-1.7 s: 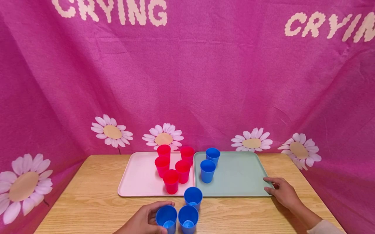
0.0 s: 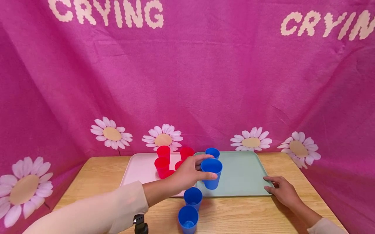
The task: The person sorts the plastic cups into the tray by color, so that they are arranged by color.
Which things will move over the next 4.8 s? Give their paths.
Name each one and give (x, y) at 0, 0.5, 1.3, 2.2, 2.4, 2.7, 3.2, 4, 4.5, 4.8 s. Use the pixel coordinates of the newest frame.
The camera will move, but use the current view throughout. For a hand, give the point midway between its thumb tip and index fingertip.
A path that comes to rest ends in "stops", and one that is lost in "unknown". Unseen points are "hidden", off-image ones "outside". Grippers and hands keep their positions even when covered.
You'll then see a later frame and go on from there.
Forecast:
blue plastic cup: (212, 173) (225, 162) (235, 154) (235, 156) (235, 157) (235, 157) (235, 157) (234, 162) stops
left hand: (217, 162) (229, 152) (236, 150) (236, 152) (236, 153) (236, 154) (236, 152) (235, 148) (237, 149) (238, 153)

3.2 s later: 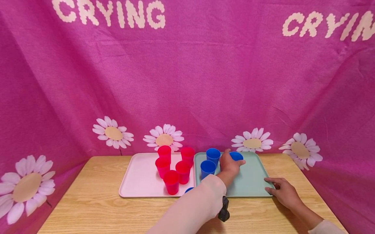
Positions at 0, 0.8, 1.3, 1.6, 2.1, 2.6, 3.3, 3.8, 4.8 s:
left hand: (237, 153) (236, 148) (238, 150) (239, 153) (237, 160) (228, 169) (207, 186) (198, 199) (193, 207)

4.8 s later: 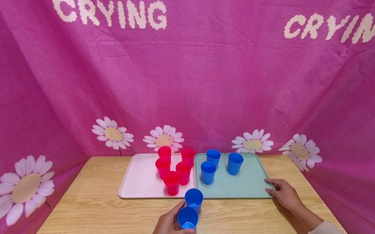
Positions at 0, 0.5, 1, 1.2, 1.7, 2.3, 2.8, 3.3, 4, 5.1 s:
blue plastic cup: (187, 220) (186, 222) (190, 223) (193, 224) (202, 219) (214, 210) (224, 201) (231, 193) (233, 183) (231, 170)
left hand: (193, 208) (193, 211) (195, 214) (197, 213) (207, 209) (217, 200) (228, 191) (234, 182) (234, 173) (230, 164)

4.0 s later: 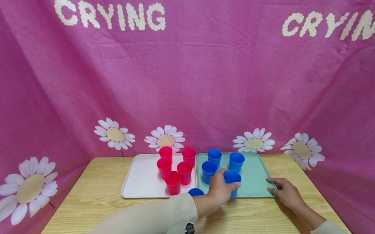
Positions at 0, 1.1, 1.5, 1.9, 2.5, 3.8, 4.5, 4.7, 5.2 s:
blue plastic cup: (233, 182) (232, 170) (232, 169) (231, 169) (228, 172) stops
left hand: (234, 172) (231, 163) (231, 162) (231, 162) (232, 159) (217, 161) (208, 173) (206, 176) (201, 186)

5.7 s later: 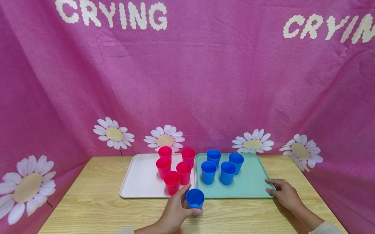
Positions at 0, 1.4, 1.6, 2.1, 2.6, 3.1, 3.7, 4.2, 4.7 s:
blue plastic cup: (195, 201) (196, 202) (197, 201) (202, 199) (209, 194) (213, 190) (219, 187) (220, 185) (220, 182)
left hand: (199, 191) (199, 192) (201, 191) (205, 189) (211, 183) (215, 180) (221, 177) (221, 175) (222, 173)

